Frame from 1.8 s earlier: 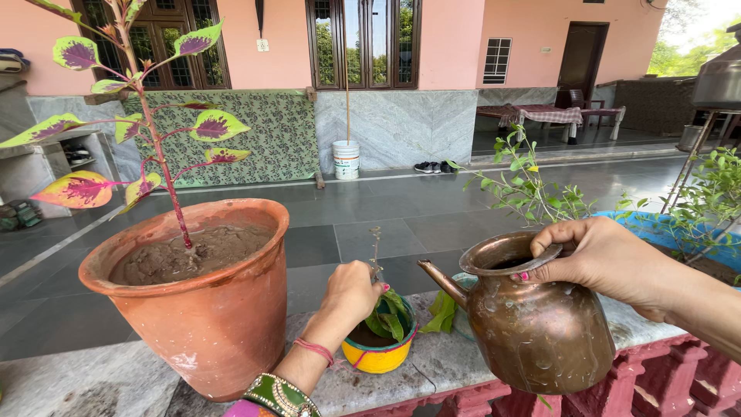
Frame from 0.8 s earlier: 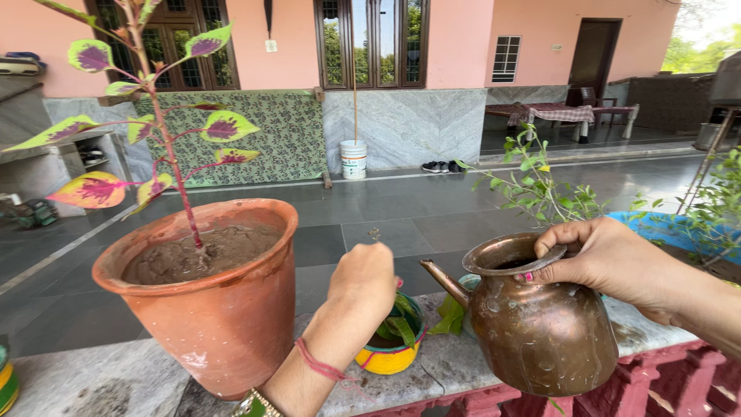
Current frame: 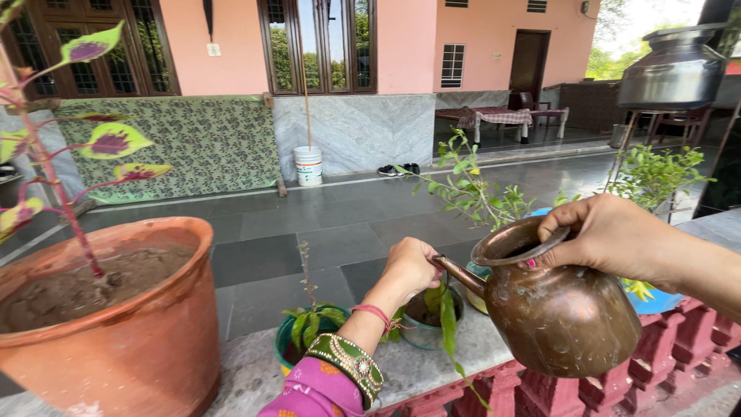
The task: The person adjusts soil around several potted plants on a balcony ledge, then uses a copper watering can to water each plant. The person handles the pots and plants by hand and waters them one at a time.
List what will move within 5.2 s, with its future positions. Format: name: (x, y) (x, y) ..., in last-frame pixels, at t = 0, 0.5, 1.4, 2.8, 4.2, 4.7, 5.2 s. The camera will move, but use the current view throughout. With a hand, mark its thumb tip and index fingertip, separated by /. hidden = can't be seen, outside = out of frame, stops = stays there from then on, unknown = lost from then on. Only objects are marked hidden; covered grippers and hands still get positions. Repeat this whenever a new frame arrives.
copper watering can: (556, 301) (559, 272) (541, 275) (638, 274) (628, 254) (582, 260) (579, 265)
left hand: (435, 275)/(442, 265) (434, 245)/(439, 238) (434, 243)/(432, 242) (520, 217)/(527, 216) (527, 198)/(544, 224) (518, 216)/(536, 227) (517, 217)/(540, 225)
right hand: (539, 262)/(549, 250) (533, 231)/(548, 224) (529, 223)/(543, 224) (631, 217)/(644, 223) (635, 201)/(639, 201) (586, 215)/(598, 211) (611, 219)/(602, 194)

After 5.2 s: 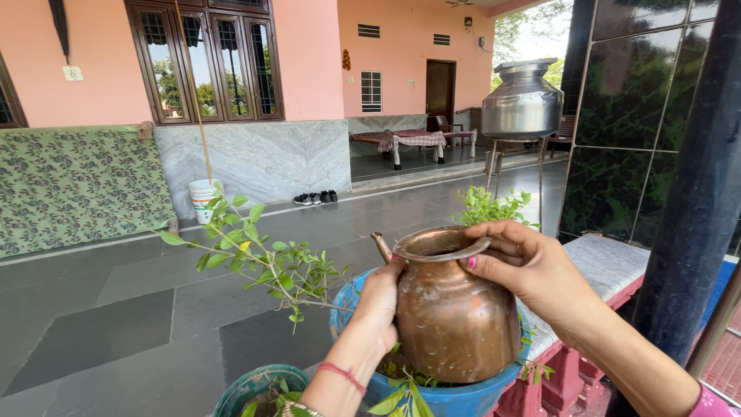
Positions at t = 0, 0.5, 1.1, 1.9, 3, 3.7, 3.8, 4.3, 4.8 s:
copper watering can: (455, 307) (442, 327) (418, 287) (397, 301) (372, 320) (419, 291) (420, 281) (408, 268) (365, 267)
left hand: (400, 257)/(423, 263) (408, 257)/(433, 264) (385, 252)/(392, 220) (385, 254)/(372, 254) (375, 244)/(364, 252) (424, 222)/(413, 232) (424, 215)/(415, 225) (409, 208)/(398, 218) (367, 203)/(357, 214)
right hand: (473, 262)/(466, 234) (468, 278)/(470, 256) (423, 236)/(431, 230) (417, 253)/(415, 239) (415, 270)/(407, 268) (406, 249)/(401, 251) (407, 244)/(404, 247) (422, 247)/(420, 249) (376, 250)/(371, 254)

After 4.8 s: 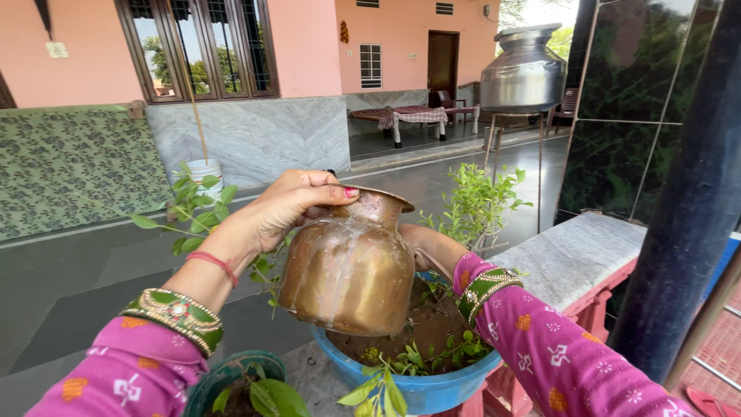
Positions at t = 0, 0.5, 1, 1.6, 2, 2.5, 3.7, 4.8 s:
copper watering can: (348, 263) (312, 275) (336, 276) (406, 268) (421, 270) (387, 285) (318, 312) (389, 337)
left hand: (350, 192)/(340, 204) (312, 203)/(302, 214) (342, 209)/(333, 217) (414, 202)/(401, 212) (425, 203)/(415, 209) (400, 214)/(379, 225) (326, 234)/(312, 242) (410, 244)/(401, 252)
right hand: (369, 240)/(364, 245) (341, 251)/(342, 259) (344, 227)/(337, 236) (409, 215)/(402, 221) (428, 219)/(420, 225) (391, 227)/(383, 233) (367, 253)/(371, 261) (421, 253)/(432, 268)

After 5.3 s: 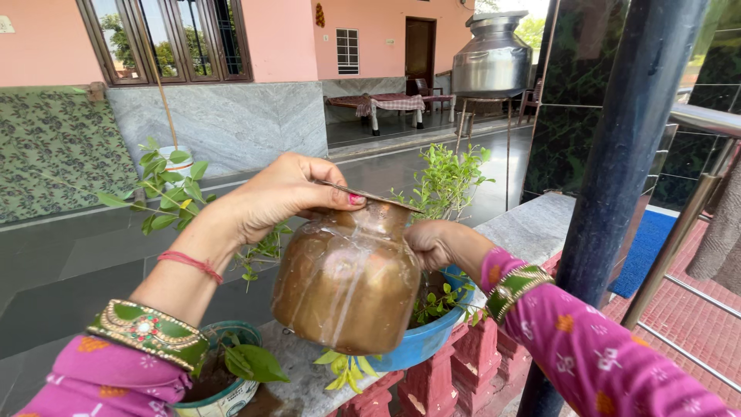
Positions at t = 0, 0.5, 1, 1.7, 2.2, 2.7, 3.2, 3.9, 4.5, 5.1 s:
copper watering can: (347, 276) (286, 295) (282, 297) (304, 301) (307, 316) (319, 342) (408, 404) outside outside outside
left hand: (353, 201)/(342, 207) (289, 220)/(273, 224) (283, 222)/(268, 226) (305, 229)/(298, 225) (311, 249)/(300, 244) (328, 290)/(310, 272) (409, 356)/(376, 323) (720, 385)/(692, 333) outside/(516, 377) outside/(339, 397)
right hand: (393, 247)/(387, 251) (390, 226)/(386, 223) (380, 197)/(376, 195) (374, 236)/(358, 204) (342, 294)/(346, 256) (361, 315)/(378, 284) (450, 353)/(461, 320) outside outside/(718, 397) (568, 413)/(567, 389)

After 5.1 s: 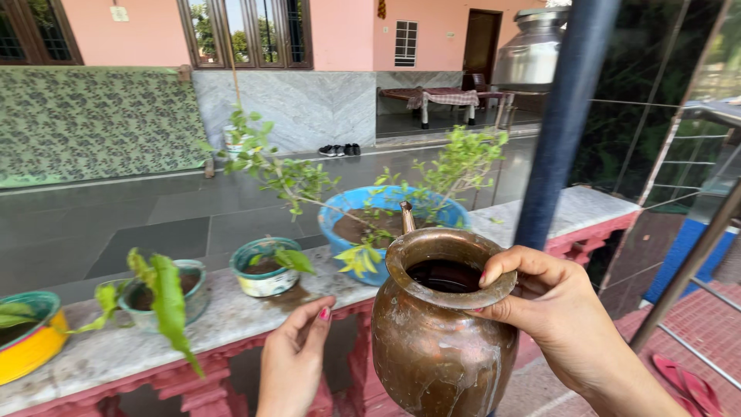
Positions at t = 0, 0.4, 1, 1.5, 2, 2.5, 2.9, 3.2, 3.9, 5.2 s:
copper watering can: (445, 329) (364, 308) (296, 312) (304, 298) (312, 287) (303, 283) (304, 285) (299, 295) (265, 293) (100, 324)
left hand: (325, 317)/(332, 302) (285, 311)/(317, 321) (230, 315)/(265, 323) (241, 306)/(271, 313) (251, 298)/(280, 304) (245, 290)/(276, 297) (246, 284)/(276, 290) (235, 302)/(258, 290) (152, 332)/(169, 315) (8, 345)/(72, 334)
right hand: (480, 302)/(484, 285) (387, 283)/(393, 268) (301, 287)/(310, 271) (308, 273)/(315, 257) (318, 263)/(323, 248) (309, 261)/(314, 245) (314, 270)/(322, 255) (312, 282)/(325, 261) (296, 282)/(305, 256) (73, 303)/(90, 283)

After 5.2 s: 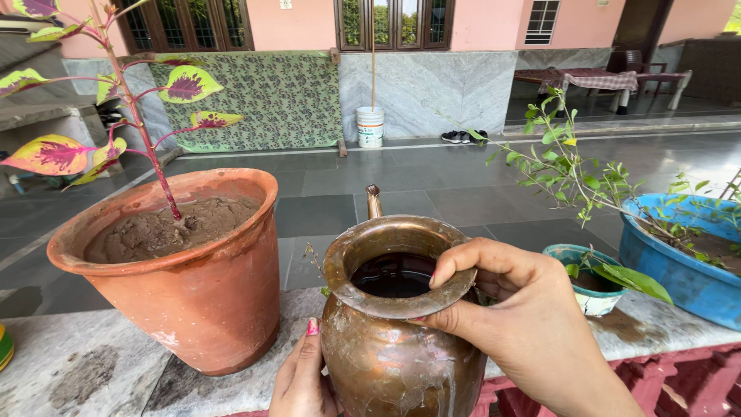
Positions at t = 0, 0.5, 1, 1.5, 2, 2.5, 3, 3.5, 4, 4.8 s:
copper watering can: (402, 324) (413, 314) (430, 310) (413, 314) (322, 350) (218, 400) outside (56, 404) (116, 347) (148, 338)
left hand: (306, 322)/(339, 317) (317, 318)/(341, 310) (331, 319)/(348, 311) (317, 307)/(345, 291) (241, 320)/(281, 315) (141, 361)/(198, 350) (4, 416)/(78, 392) outside/(37, 374) (57, 347)/(101, 337) (96, 338)/(130, 319)
right hand: (423, 311)/(432, 289) (445, 301)/(451, 277) (471, 300)/(475, 274) (444, 300)/(450, 276) (320, 341)/(333, 312) (193, 402)/(207, 372) outside (36, 401)/(59, 376) (89, 341)/(98, 327) (135, 332)/(145, 313)

